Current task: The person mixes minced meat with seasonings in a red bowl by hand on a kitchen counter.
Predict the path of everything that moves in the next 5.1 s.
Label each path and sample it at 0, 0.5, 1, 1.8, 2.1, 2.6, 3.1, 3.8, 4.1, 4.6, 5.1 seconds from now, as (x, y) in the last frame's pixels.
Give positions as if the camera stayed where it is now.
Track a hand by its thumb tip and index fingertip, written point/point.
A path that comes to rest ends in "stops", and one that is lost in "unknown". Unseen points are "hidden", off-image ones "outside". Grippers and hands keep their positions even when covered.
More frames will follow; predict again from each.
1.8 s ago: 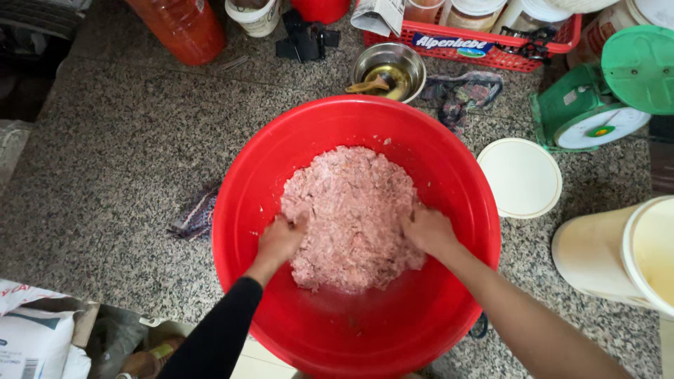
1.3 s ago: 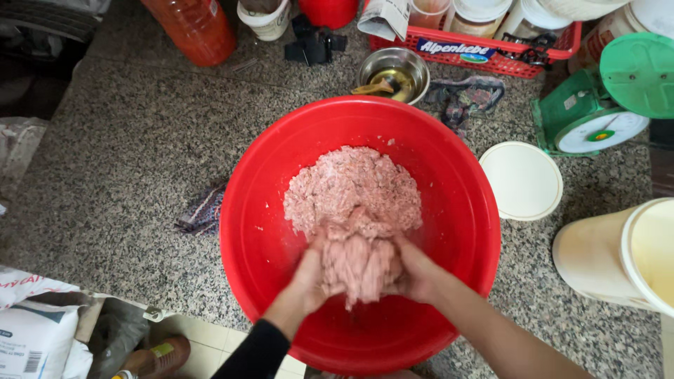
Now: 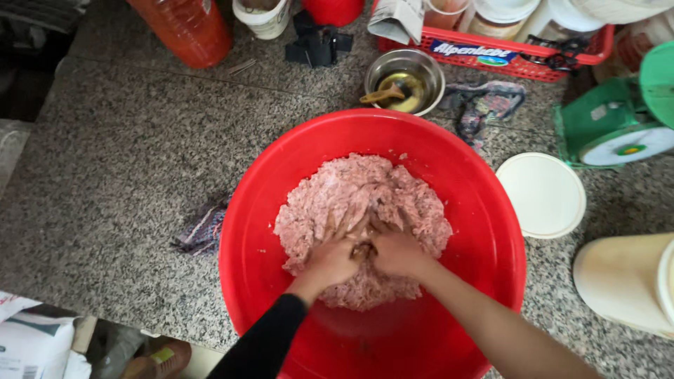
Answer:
pink minced meat mixture: (362, 230) (361, 233) (368, 234) (361, 246) (364, 246) (360, 251) (363, 252) (361, 226) (363, 239) stops
left hand: (364, 253)/(368, 216) (296, 201)/(297, 206) (374, 158)/(374, 160) (370, 250)/(369, 214) (366, 249)/(365, 216) (300, 226)/(293, 212) (342, 278)/(356, 291) (372, 226)/(372, 198) (363, 263)/(365, 232) (299, 234)/(293, 221) (361, 276)/(348, 266)
right hand: (374, 253)/(368, 238) (435, 207)/(430, 208) (400, 162)/(376, 172) (370, 262)/(372, 238) (371, 260)/(372, 235) (409, 225)/(413, 207) (394, 270)/(386, 281) (372, 243)/(374, 223) (369, 259)/(372, 230) (413, 231)/(430, 211) (377, 268)/(369, 267)

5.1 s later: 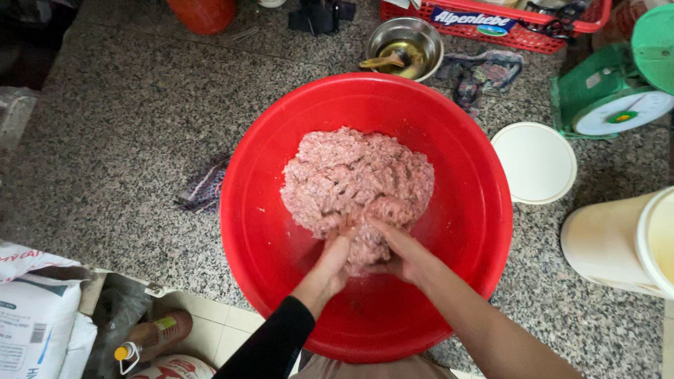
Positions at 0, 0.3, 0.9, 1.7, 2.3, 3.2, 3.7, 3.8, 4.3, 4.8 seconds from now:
pink minced meat mixture: (358, 196) (357, 182) (359, 192) (364, 198) (362, 193) (372, 201) (361, 205) (358, 207) (362, 208) (369, 205)
left hand: (355, 230)/(344, 224) (358, 194)/(362, 179) (355, 241)/(357, 220) (366, 201)/(357, 183) (351, 239)/(354, 213) (392, 169)/(388, 137) (358, 241)/(349, 221) (342, 263)/(353, 236) (337, 209)/(312, 190) (368, 198)/(371, 181)
right hand: (370, 218)/(363, 222) (369, 197)/(380, 196) (373, 226)/(386, 195) (367, 187)/(375, 179) (384, 221)/(390, 197) (398, 149)/(383, 151) (375, 222)/(372, 196) (381, 233)/(393, 207) (388, 193)/(407, 194) (377, 199)/(377, 184)

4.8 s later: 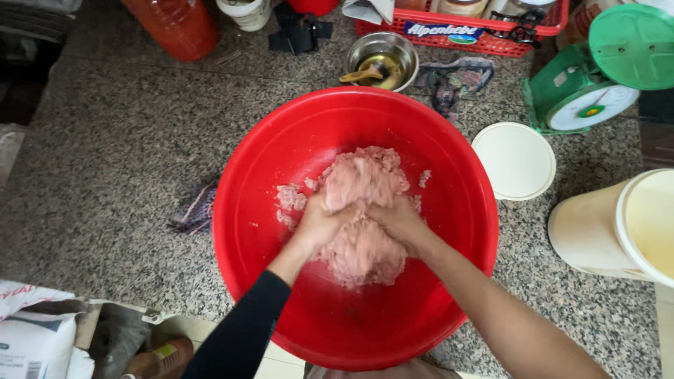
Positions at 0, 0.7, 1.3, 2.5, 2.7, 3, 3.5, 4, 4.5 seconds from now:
pink minced meat mixture: (359, 214) (355, 217) (362, 209) (367, 209) (370, 211) (347, 213) (344, 209) (347, 208) (346, 218)
left hand: (358, 207)/(359, 191) (317, 232)/(320, 224) (361, 215)/(356, 204) (372, 131)/(375, 131) (430, 178)/(421, 178) (350, 242)/(365, 231) (323, 226)/(328, 215) (296, 141)/(300, 151) (363, 220)/(366, 198)
right hand: (367, 207)/(366, 194) (387, 240)/(400, 222) (369, 219)/(364, 217) (439, 183)/(416, 195) (446, 180)/(413, 194) (371, 217)/(378, 200) (367, 245)/(367, 223) (400, 165)/(395, 180) (377, 190)/(375, 193)

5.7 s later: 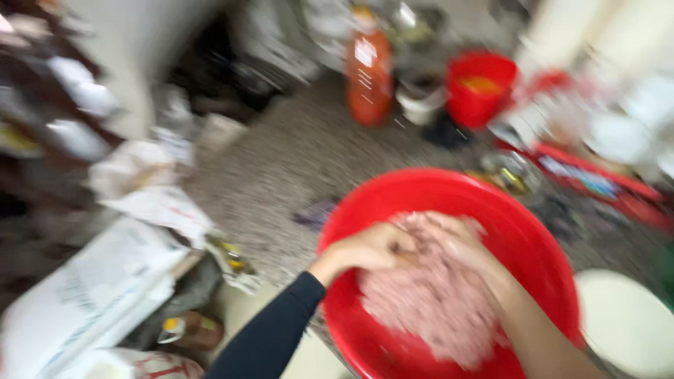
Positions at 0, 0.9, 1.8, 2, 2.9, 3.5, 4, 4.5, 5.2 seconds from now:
pink minced meat mixture: (432, 286) (438, 314) (438, 314) (438, 314) (428, 279) (428, 284) (433, 283) (433, 289) (436, 279)
left hand: (415, 263)/(410, 263) outside (398, 247)/(449, 285) (409, 230)/(438, 251) (422, 280)/(422, 281) (371, 324)/(388, 316) (426, 371)/(435, 374) (401, 260)/(386, 247) (433, 275)/(434, 268)
right hand: (422, 217)/(407, 221) outside (426, 280)/(423, 271) (457, 254)/(455, 247) (449, 286)/(443, 292) (453, 313)/(466, 293) (457, 302)/(474, 293) (461, 287)/(493, 301) (447, 282)/(452, 276)

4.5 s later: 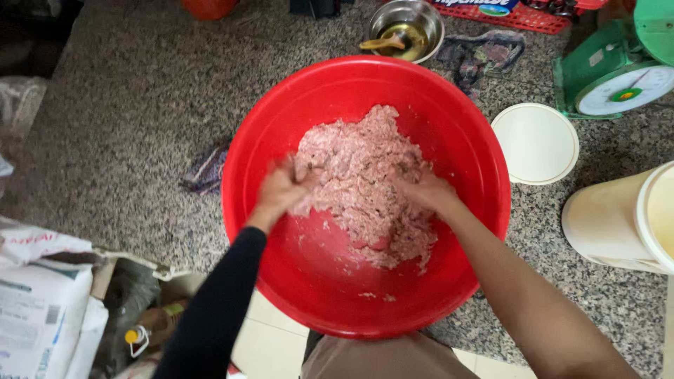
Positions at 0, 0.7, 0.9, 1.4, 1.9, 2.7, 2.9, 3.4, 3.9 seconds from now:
left hand: (318, 176)/(299, 164) (356, 182)/(356, 172) (344, 245)/(341, 231) (332, 154)/(313, 150) (352, 172)/(350, 143) (364, 126)/(364, 124) (400, 151)/(394, 138) (365, 227)/(360, 195) (353, 151)/(350, 140)
right hand: (392, 174)/(427, 168) (373, 182)/(377, 170) (382, 237)/(384, 204) (401, 169)/(408, 178) (375, 165)/(372, 167) (423, 149)/(410, 154) (405, 150)/(399, 154) (378, 208)/(381, 182) (427, 184)/(431, 186)

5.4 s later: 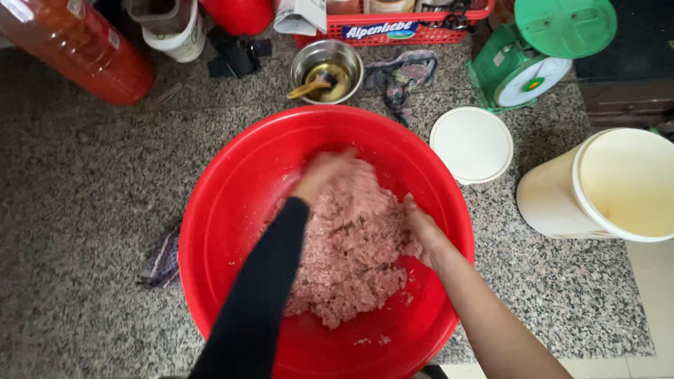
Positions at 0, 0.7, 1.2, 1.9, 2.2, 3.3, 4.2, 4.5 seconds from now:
pink minced meat mixture: (345, 240) (330, 246) (328, 239) (325, 243) (318, 231) (327, 231) (317, 254) (319, 240)
left hand: (350, 160)/(352, 163) (319, 243)/(335, 225) (284, 226)/(262, 218) (276, 258)/(316, 262) (301, 227)/(299, 215) (265, 197)/(254, 187) (299, 249)/(299, 232) (334, 251)/(331, 217)
right hand: (411, 194)/(393, 213) (349, 234)/(352, 203) (363, 215)/(372, 188) (365, 231)/(348, 239) (337, 235)/(337, 213) (389, 229)/(402, 214) (346, 281)/(346, 259) (334, 266)/(330, 232)

